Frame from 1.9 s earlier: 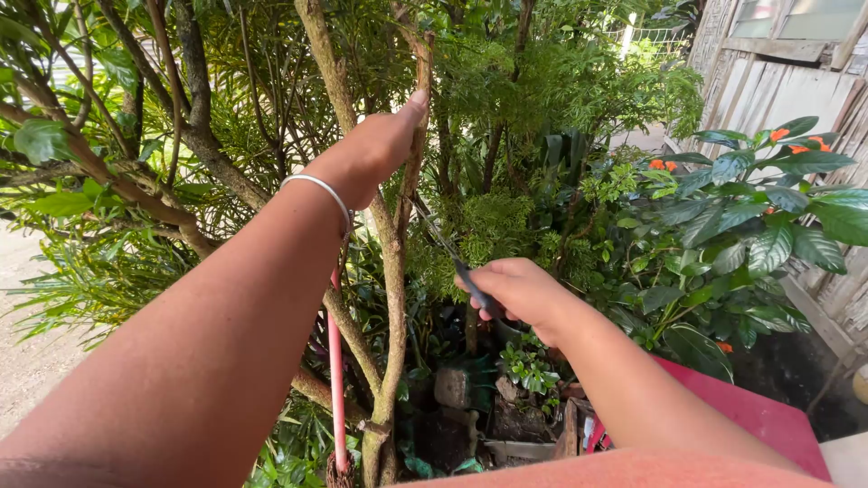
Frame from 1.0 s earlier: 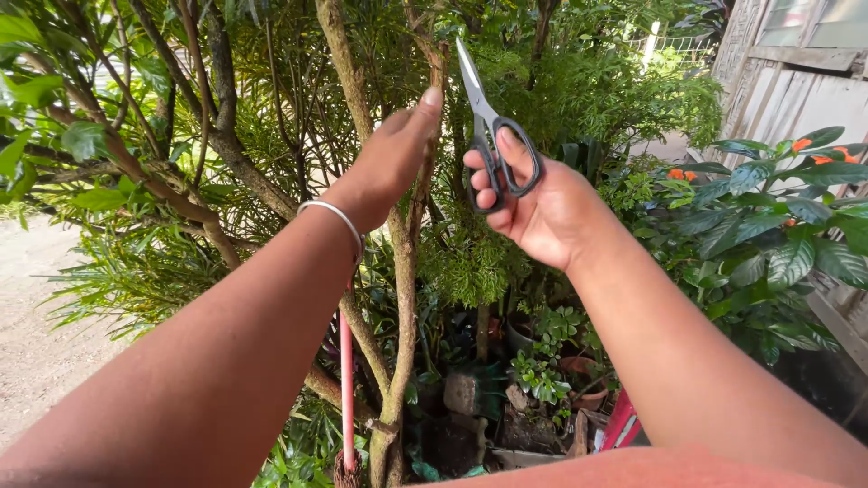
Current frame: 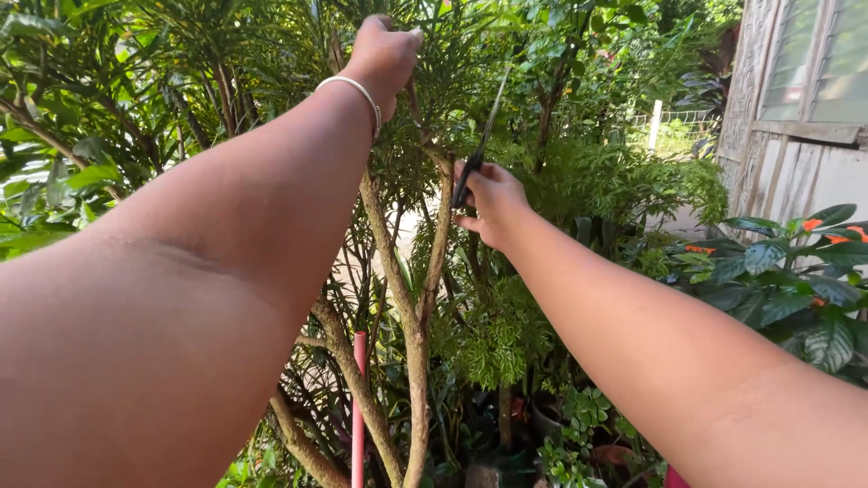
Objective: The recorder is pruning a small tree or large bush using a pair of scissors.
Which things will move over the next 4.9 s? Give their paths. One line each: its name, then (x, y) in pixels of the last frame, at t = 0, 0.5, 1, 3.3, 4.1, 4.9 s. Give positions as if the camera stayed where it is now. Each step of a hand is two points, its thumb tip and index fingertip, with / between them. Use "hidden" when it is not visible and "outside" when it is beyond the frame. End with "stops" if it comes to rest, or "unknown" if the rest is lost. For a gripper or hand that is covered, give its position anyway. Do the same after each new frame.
black-handled scissors: (479, 152) (464, 149) (464, 148) (578, 242) (565, 230) (462, 221)
dead branch piece: (414, 108) hidden hidden hidden (442, 149) (376, 180)
left hand: (419, 27)/(392, 16) (422, 37)/(419, 64) (407, 64)/(422, 106) (477, 111)/(470, 132) (481, 137)/(463, 169) (341, 148)/(376, 181)
right hand: (457, 164)/(461, 170) (454, 144)/(453, 157) (457, 149)/(451, 155) (566, 250)/(553, 260) (553, 234)/(543, 250) (467, 224)/(466, 263)

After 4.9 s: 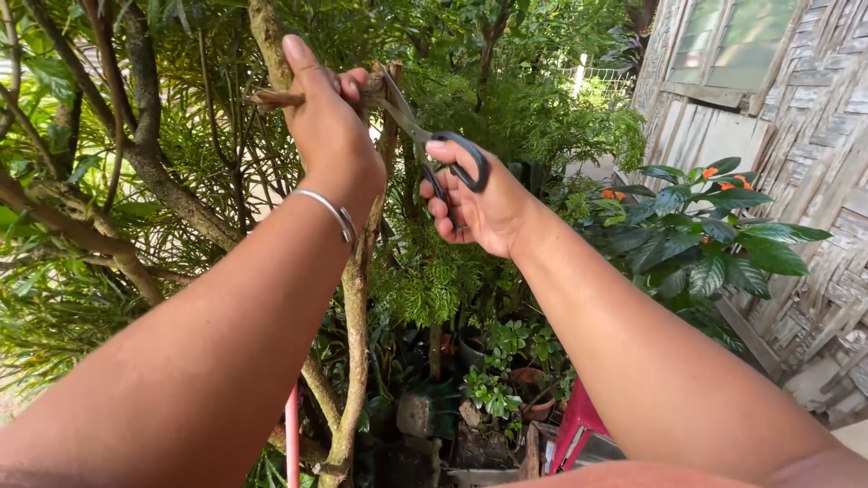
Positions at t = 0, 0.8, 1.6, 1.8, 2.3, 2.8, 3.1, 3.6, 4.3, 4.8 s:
black-handled scissors: (427, 144) (431, 217) (462, 201) (467, 198) (427, 176) (422, 213) (325, 314) outside (141, 463) (406, 348)
dead branch piece: (323, 95) (301, 166) (390, 146) (383, 142) (365, 154) (316, 203) (215, 274) outside hidden hidden
left hand: (279, 48)/(324, 95) (277, 116)/(309, 172) (412, 148)/(380, 152) (403, 169)/(378, 166) (401, 177)/(371, 158) (355, 213)/(345, 209) (251, 285)/(245, 275) outside outside (225, 319)/(233, 322)
right hand: (433, 146)/(430, 192) (452, 226)/(435, 264) (491, 200)/(474, 247) (498, 196)/(481, 241) (445, 179)/(441, 213) (439, 226)/(421, 257) (333, 345)/(317, 349) outside outside (392, 367)/(394, 384)

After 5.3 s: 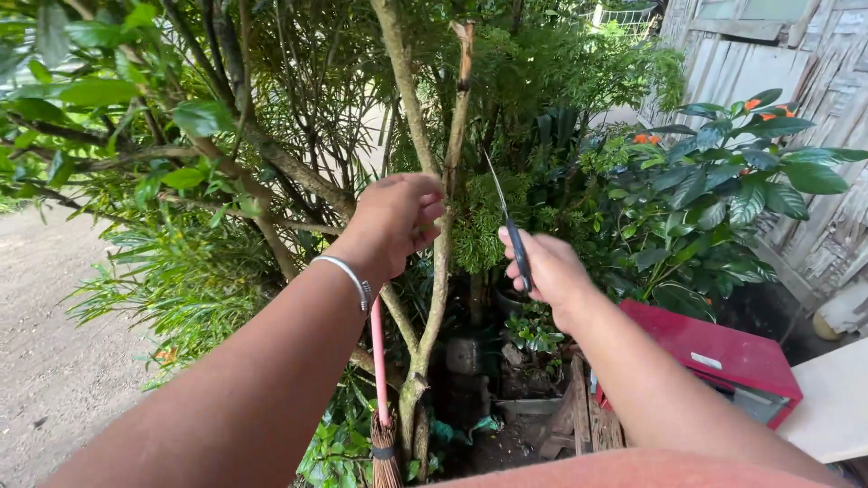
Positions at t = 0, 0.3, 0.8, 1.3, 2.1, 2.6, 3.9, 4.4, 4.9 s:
black-handled scissors: (510, 224) (522, 185) (552, 233) (556, 168) (516, 115) (511, 119) (488, 198) (483, 131) (500, 123)
left hand: (431, 179)/(434, 185) (472, 115)/(469, 110) (463, 94)/(456, 109) (468, 97)/(481, 116) (459, 109)/(462, 115) (452, 111)/(458, 122) (418, 149)/(375, 107) stops
right hand: (506, 231)/(508, 255) (519, 194)/(509, 215) (556, 237)/(538, 257) (553, 177)/(545, 198) (536, 105)/(514, 140) (525, 115)/(512, 147) (488, 216)/(488, 226) (491, 168)/(511, 155) (508, 130)/(511, 148)

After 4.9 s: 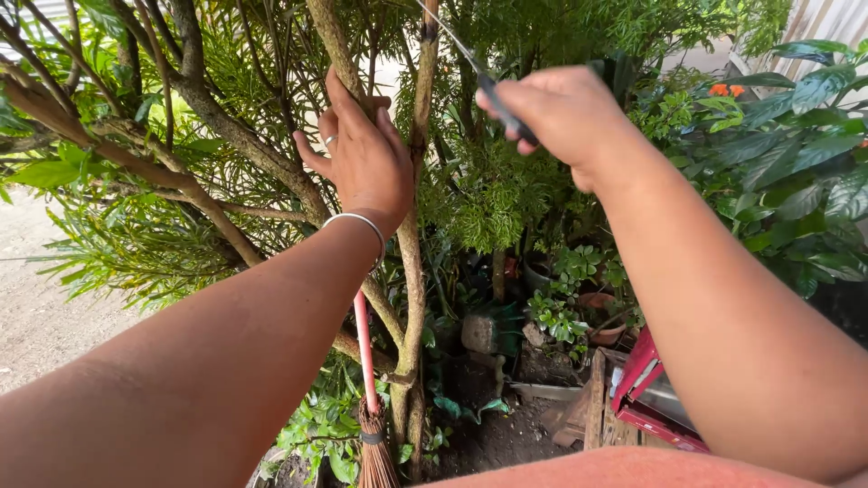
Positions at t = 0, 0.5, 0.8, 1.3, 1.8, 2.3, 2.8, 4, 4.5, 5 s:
black-handled scissors: (486, 84) (465, 80) (455, 86) (439, 144) (419, 83) (406, 82) (409, 71) (486, 213) (398, 281) (134, 450)
brown bark chunk: hidden hidden hidden hidden hidden hidden outside (407, 132) (287, 174) outside
left hand: (380, 116)/(323, 65) (379, 115)/(323, 69) (379, 117)/(322, 72) (380, 120)/(322, 74) (380, 120)/(323, 71) (393, 118)/(322, 71) (402, 137)/(322, 75) (374, 120)/(320, 79) (309, 188)/(286, 169) (19, 320)/(24, 312)
right hand: (494, 95)/(504, 117) (503, 70)/(467, 121) (478, 77)/(454, 125) (455, 139)/(450, 185) (431, 71)/(408, 125) (421, 62)/(381, 115) (413, 60)/(389, 105) (506, 212)/(502, 250) (422, 285)/(416, 322) (162, 455)/(167, 484)

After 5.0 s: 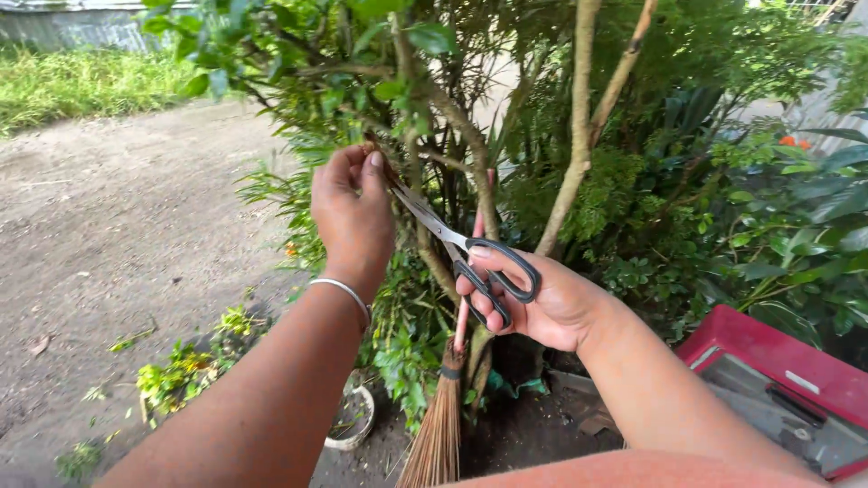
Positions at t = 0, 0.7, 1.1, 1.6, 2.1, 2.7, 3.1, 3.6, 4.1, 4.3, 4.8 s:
black-handled scissors: (458, 247) (286, 265) (335, 251) (426, 171) (452, 156) outside outside outside outside (384, 2) (579, 157)
left hand: (375, 156)/(368, 155) (127, 212)/(107, 187) (254, 210)/(251, 198) (369, 160)/(367, 160) (372, 114)/(375, 120) outside outside outside outside outside (505, 70)/(503, 86)
right hand: (483, 250)/(471, 276) (304, 268)/(293, 309) (323, 276)/(323, 277) (438, 186)/(410, 215) (461, 165)/(432, 196) outside/(388, 19) outside/(390, 24) outside/(383, 50) outside/(367, 45) (388, 13)/(383, 68) (559, 174)/(550, 181)

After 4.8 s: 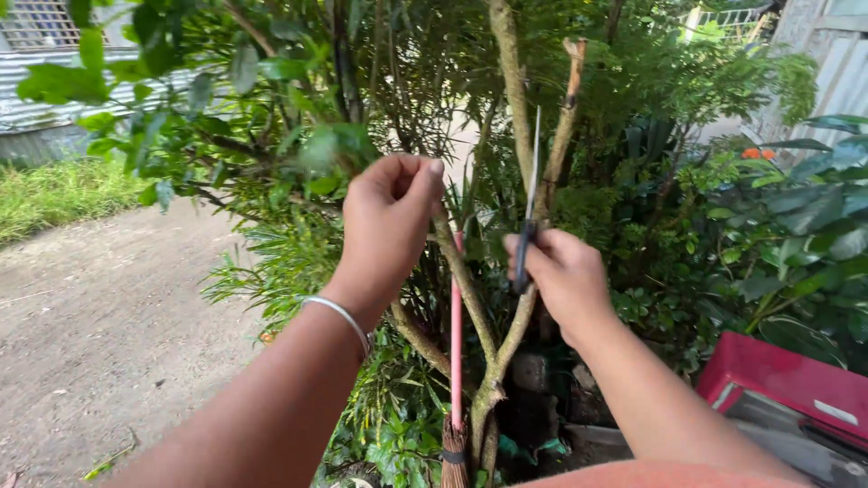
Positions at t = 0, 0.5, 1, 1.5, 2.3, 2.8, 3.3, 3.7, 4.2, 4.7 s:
black-handled scissors: (528, 224) (589, 185) (583, 160) (580, 166) (583, 154) (578, 191) (591, 243) (582, 271) (465, 359) (326, 443)
small twig stub: hidden hidden hidden hidden hidden (573, 144) (560, 199) (554, 226) (435, 319) (286, 384)
left hand: (432, 161)/(436, 173) (515, 179)/(515, 191) (522, 192)/(520, 202) (538, 195)/(536, 207) (545, 199)/(541, 209) (548, 205)/(545, 216) (548, 216)/(542, 221) (545, 241)/(519, 229) (433, 305)/(420, 300) (283, 375)/(275, 373)
right hand: (510, 244)/(505, 249) (578, 201)/(597, 228) (575, 166)/(589, 196) (574, 165)/(587, 192) (580, 164)/(582, 175) (568, 197)/(572, 223) (599, 244)/(594, 264) (584, 281)/(583, 305) (464, 374)/(467, 401) (322, 474)/outside

